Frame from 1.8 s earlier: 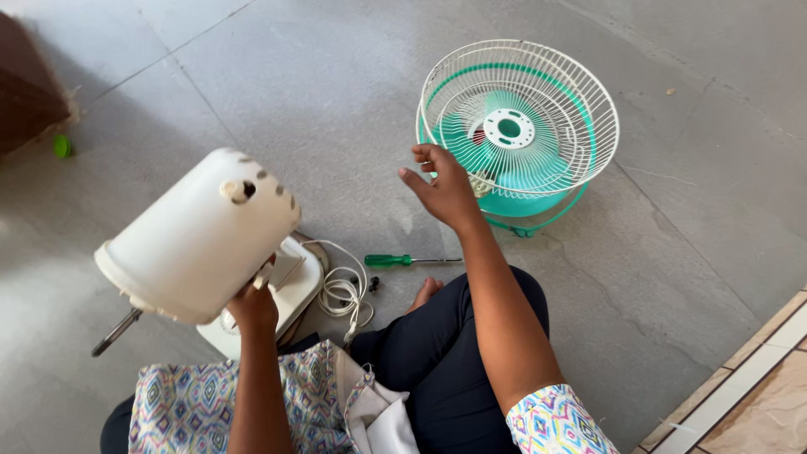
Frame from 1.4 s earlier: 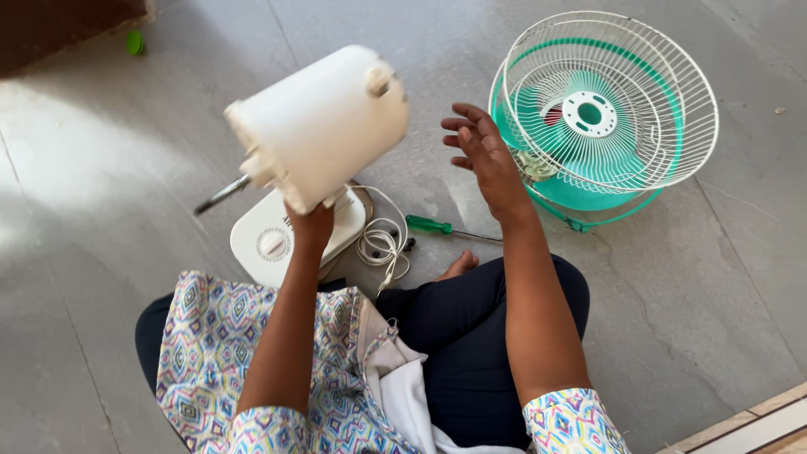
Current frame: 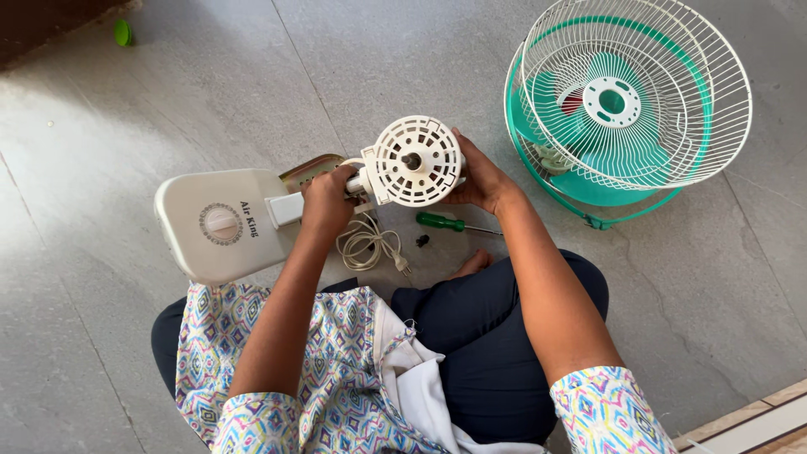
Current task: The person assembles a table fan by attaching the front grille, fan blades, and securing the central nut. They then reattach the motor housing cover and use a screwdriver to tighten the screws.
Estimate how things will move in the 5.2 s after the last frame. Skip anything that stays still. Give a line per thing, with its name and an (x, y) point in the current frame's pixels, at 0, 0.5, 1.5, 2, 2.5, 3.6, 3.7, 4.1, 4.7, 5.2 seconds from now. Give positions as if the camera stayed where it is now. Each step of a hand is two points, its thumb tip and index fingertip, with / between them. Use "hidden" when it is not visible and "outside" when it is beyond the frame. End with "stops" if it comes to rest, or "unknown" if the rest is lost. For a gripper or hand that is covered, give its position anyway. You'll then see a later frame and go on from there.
white fan body with motor and base: (322, 202) (329, 195) (334, 192) (322, 204) (294, 207) (279, 230) stops
white wire rear grille: (628, 96) (628, 96) (628, 96) (628, 96) (628, 96) (626, 101) (627, 103) (626, 93) (379, 136) (368, 176)
left hand: (352, 198)/(355, 172) (363, 199)/(364, 172) (369, 198)/(366, 173) (355, 208)/(352, 184) (333, 207)/(327, 178) (298, 265)/(295, 254) (304, 265)/(301, 251) (303, 261)/(294, 245) (280, 273)/(273, 233) (295, 283)/(280, 226)
right hand: (457, 126)/(433, 144) (462, 131)/(431, 154) (468, 133)/(438, 160) (452, 141)/(423, 166) (429, 140)/(421, 149) (563, 174)/(583, 149) (557, 172)/(572, 149) (582, 151)/(583, 151) (464, 256)/(449, 255) (447, 283)/(443, 282)

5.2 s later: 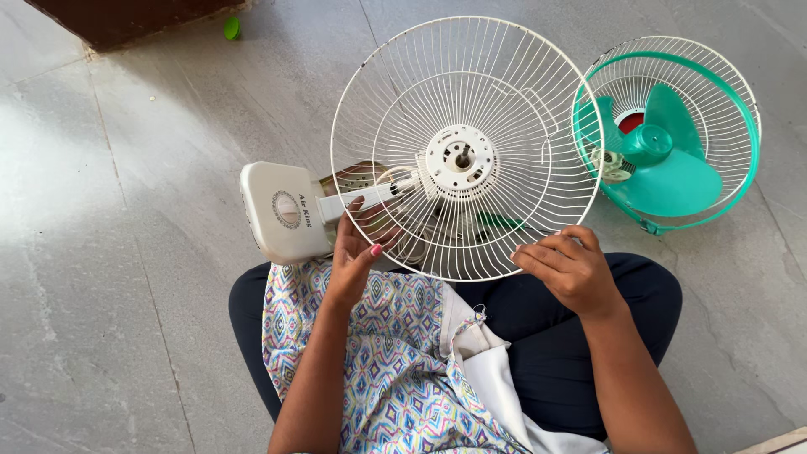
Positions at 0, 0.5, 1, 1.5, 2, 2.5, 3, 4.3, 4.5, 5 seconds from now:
left hand: (380, 246)/(362, 197) (381, 242)/(359, 195) (385, 248)/(362, 199) (379, 248)/(359, 194) (380, 244)/(361, 190) (378, 234)/(359, 190) (380, 238)/(359, 192) (388, 240)/(350, 207) (404, 225)/(371, 186) (447, 229)/(426, 156)
right hand: (519, 260)/(516, 258) (538, 258)/(531, 261) (543, 255)/(540, 262) (535, 269)/(540, 279) (534, 265)/(538, 278) (530, 263)/(532, 270) (534, 262)/(536, 270) (550, 233)/(557, 230) (517, 211)/(532, 170) (469, 211)/(462, 153)

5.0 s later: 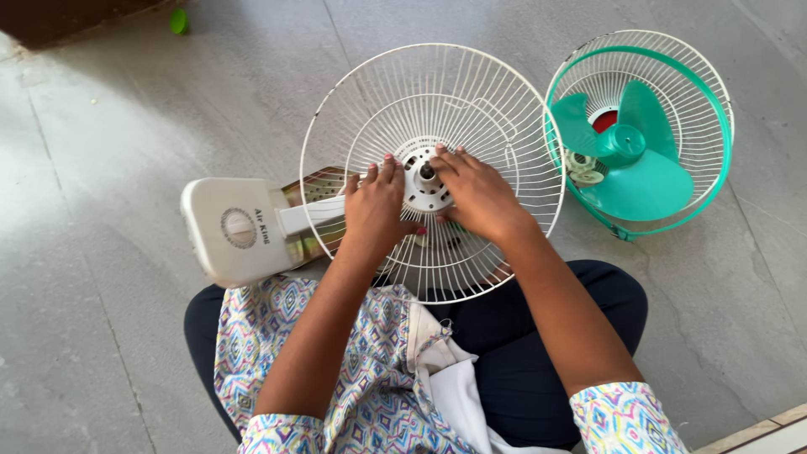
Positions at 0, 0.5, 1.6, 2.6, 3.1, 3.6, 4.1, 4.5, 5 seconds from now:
white plastic lock nut: (580, 163) (580, 163) (591, 152) (434, 156) (436, 162) (433, 164) (430, 166) (434, 171) (434, 175)
left hand: (420, 238)/(397, 165) (420, 225)/(394, 156) (337, 247)/(321, 234) (358, 259)/(329, 235) (366, 254)/(347, 230) (435, 184)/(416, 141) (444, 185)/(428, 145) (446, 197)/(444, 142) (438, 196)/(436, 148)
right hand: (442, 220)/(433, 162) (470, 188)/(478, 129) (588, 155)/(598, 138) (445, 161)/(437, 140) (437, 188)/(432, 146) (446, 183)/(438, 151) (535, 105)/(551, 77) (531, 112)/(537, 90) (522, 132)/(542, 95)

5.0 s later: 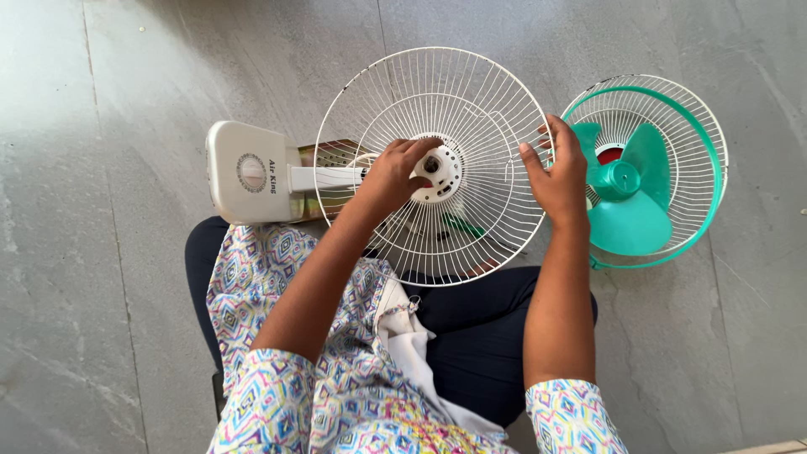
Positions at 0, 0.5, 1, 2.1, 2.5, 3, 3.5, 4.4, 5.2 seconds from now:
white wire rear grille: (435, 168) (433, 175) (433, 175) (433, 175) (433, 175) (430, 182) stops
left hand: (431, 186)/(439, 141) (419, 186)/(420, 143) (431, 183)/(423, 154) (416, 172)/(415, 163) (414, 178)/(415, 157) (409, 240)/(403, 166) stops
right hand: (521, 144)/(547, 114) (447, 190)/(435, 145) (433, 196)/(451, 160) (431, 200)/(450, 161) (416, 195)/(444, 170) (423, 206)/(429, 155) (409, 184)/(453, 179) (427, 206)/(437, 159) (424, 202)/(429, 157)

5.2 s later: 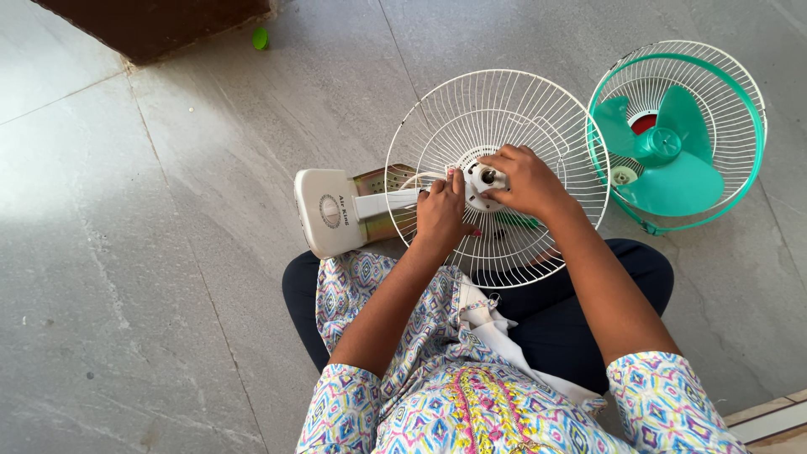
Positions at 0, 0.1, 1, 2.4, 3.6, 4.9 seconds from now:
white wire rear grille: (494, 179) (493, 179) (485, 175) stops
white plastic lock nut: (488, 178) (487, 178) (481, 171) stops
left hand: (478, 238)/(454, 168) (478, 238)/(455, 169) (470, 234)/(448, 170) (500, 185)/(459, 159) (482, 187)/(489, 145) (485, 185)/(487, 152)
right hand: (485, 199)/(481, 156) (481, 198)/(489, 160) (484, 197)/(504, 170) (554, 121)/(578, 91) (547, 127)/(571, 91) (547, 128)/(572, 93)

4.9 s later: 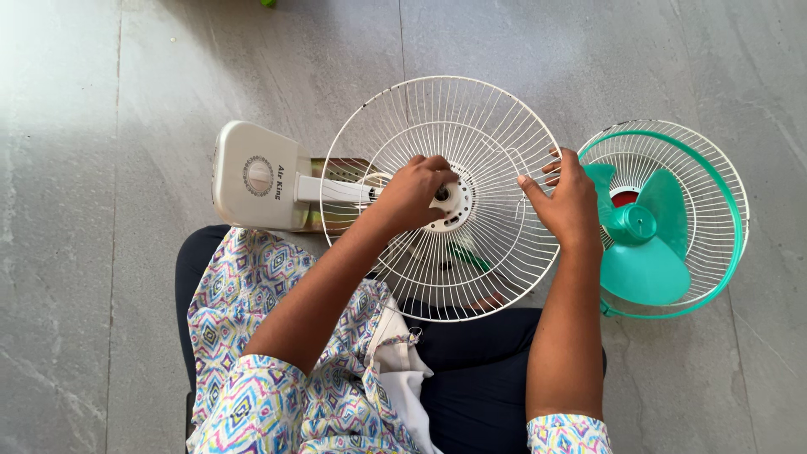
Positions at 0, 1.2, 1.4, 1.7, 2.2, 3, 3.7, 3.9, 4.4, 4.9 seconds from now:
left hand: (440, 216)/(453, 183) (455, 214)/(450, 178) (446, 215)/(458, 187) (464, 217)/(448, 177) (445, 224)/(462, 191) (451, 226)/(462, 187) (442, 226)/(457, 188) (441, 224)/(466, 187) (449, 225)/(454, 184) (466, 221)/(443, 177)

